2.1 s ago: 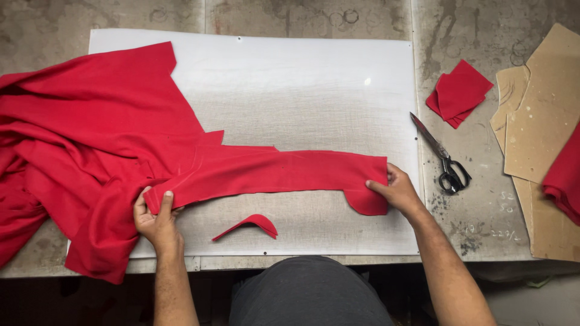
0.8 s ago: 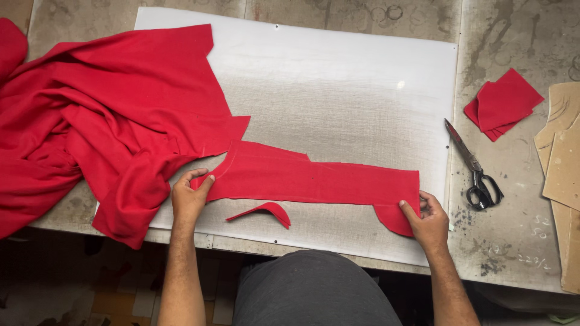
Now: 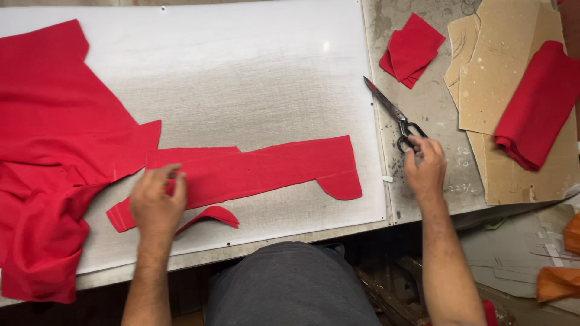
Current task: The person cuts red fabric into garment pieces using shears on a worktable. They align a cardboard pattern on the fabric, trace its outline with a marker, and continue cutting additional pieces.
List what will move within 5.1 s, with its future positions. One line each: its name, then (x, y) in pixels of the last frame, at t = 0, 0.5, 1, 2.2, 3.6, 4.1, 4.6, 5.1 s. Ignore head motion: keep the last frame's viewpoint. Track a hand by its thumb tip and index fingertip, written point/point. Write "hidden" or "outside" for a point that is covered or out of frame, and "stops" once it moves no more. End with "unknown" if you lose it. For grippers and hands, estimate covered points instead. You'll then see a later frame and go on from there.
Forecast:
long red fabric panel: (243, 173) (243, 173) (243, 173) (236, 177) (237, 172) (248, 173) (248, 173) (249, 183)
black-handled tailor's shears: (401, 120) (400, 130) (427, 176) (392, 157) (389, 151) (392, 93) (390, 102) (390, 102)
rounded red fabric offcut: (341, 186) (341, 186) (346, 183) (344, 176) (345, 174) (240, 211) hidden hidden
left hand: (187, 178)/(180, 170) (335, 207)/(338, 201) (343, 196)/(341, 192) (358, 186)/(352, 181) (355, 176)/(351, 184) (228, 218)/(224, 218) (174, 189)/(159, 186) (162, 200)/(160, 191)
right hand: (403, 151)/(408, 138) (399, 151)/(412, 147) (437, 177)/(448, 190) (404, 163)/(413, 159) (405, 151)/(419, 139) (402, 112)/(411, 100) (360, 133)/(355, 122) (334, 159)/(330, 150)

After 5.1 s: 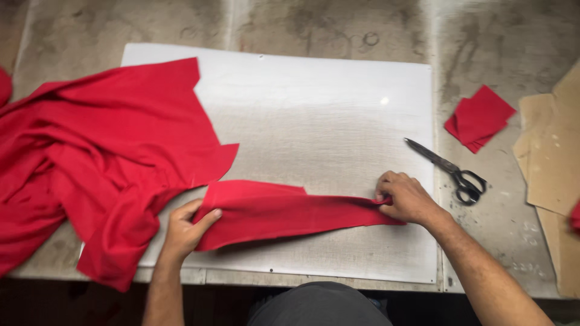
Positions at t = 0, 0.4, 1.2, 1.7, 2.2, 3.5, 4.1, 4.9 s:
long red fabric panel: (299, 214) (298, 208) (339, 205) stops
folded red fabric bundle: (575, 217) (575, 217) (575, 217) outside (500, 146) (461, 34) stops
stack of small red fabric pieces: (479, 119) (479, 119) (479, 119) (479, 119) (479, 119) (484, 180) (450, 166) (446, 180)
left hand: (219, 211)/(219, 203) (225, 192)/(226, 180) unknown
right hand: (382, 208)/(380, 198) (395, 207)/(396, 192) (448, 221)/(459, 212) (567, 190)/outside (483, 237)/(504, 210) (521, 207)/(504, 182) (510, 198)/(497, 168) (467, 193)/(470, 179)

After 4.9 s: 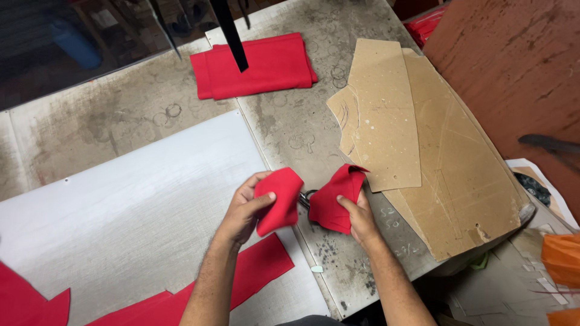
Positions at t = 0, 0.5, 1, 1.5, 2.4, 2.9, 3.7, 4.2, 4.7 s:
long red fabric panel: (177, 308) (177, 308) (177, 308) (177, 308) (177, 308) (194, 304) (139, 303) stops
stack of small red fabric pieces: (308, 200) (296, 215) (270, 153) stops
large cardboard pattern: (458, 158) (458, 158) (458, 158) (458, 158) hidden hidden (294, 300) outside outside
left hand: (275, 194)/(277, 179) (289, 198)/(278, 173) (263, 133)/(229, 109) (349, 220)/(359, 203) outside outside outside/(160, 319) outside outside
right hand: (338, 197)/(338, 181) (300, 218)/(291, 202) (388, 200)/(396, 179) (467, 243)/(478, 238) unknown

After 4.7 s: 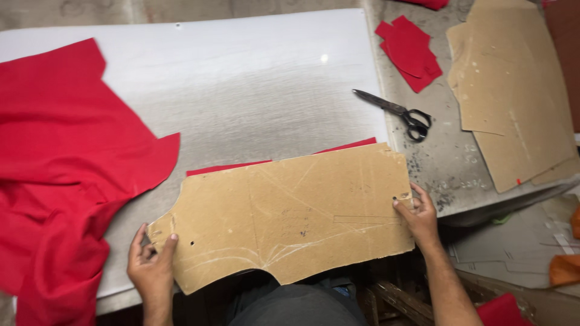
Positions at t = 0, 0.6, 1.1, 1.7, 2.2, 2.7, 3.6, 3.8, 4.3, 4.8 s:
large cardboard pattern: (288, 213) (292, 217) (303, 216) (283, 214) (298, 207) (298, 207) (345, 282) (319, 262) (302, 211) (304, 213)
left hand: (173, 238)/(145, 224) (175, 240)/(145, 225) (229, 213)/(204, 192) (218, 217)/(195, 197) (225, 174)/(200, 152) (235, 192)/(208, 170) (204, 266)/(201, 248) (192, 273)/(187, 258) (196, 197)/(186, 188) (197, 187)/(190, 183)
right hand: (396, 204)/(410, 183) (396, 207)/(411, 187) (397, 206)/(412, 186) (392, 203)/(400, 184) (400, 61)/(417, 4) unknown

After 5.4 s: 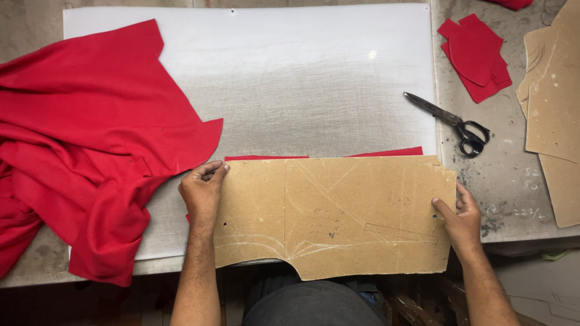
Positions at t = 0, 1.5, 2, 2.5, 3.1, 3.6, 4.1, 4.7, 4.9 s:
teal pen-like cutter: hidden hidden hidden (305, 182) (301, 172) (293, 171) (257, 154) (330, 159) (342, 157)
left hand: (225, 167)/(220, 164) (270, 169)/(249, 152) (268, 181)/(250, 166) (270, 182)/(250, 168) (272, 183)/(253, 168) (276, 182)/(255, 168) (289, 189)/(258, 168) (284, 193)/(253, 172) (283, 193)/(252, 173)

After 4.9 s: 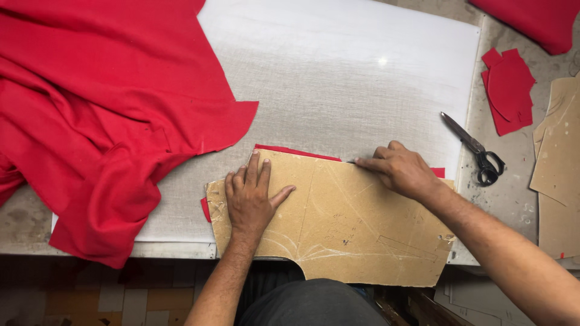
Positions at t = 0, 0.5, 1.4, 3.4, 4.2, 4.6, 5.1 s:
large cardboard pattern: (332, 219) (332, 219) (332, 219) (332, 219) (319, 217) (315, 217) (333, 236)
teal pen-like cutter: (359, 163) (273, 136) (322, 189) (353, 198) (358, 230) (438, 246) (463, 267)
thin red fabric strip: hidden (292, 148) (323, 188) (336, 284) stops
left hand: (294, 190)/(265, 163) (291, 189)/(262, 161) (269, 150)/(256, 136) unknown
right hand: (377, 168)/(360, 159) (270, 151)/(271, 143) (309, 199)/(309, 195) (338, 205)/(350, 184) (350, 230)/(342, 220) (431, 242)/(440, 236) (446, 262)/(446, 260)

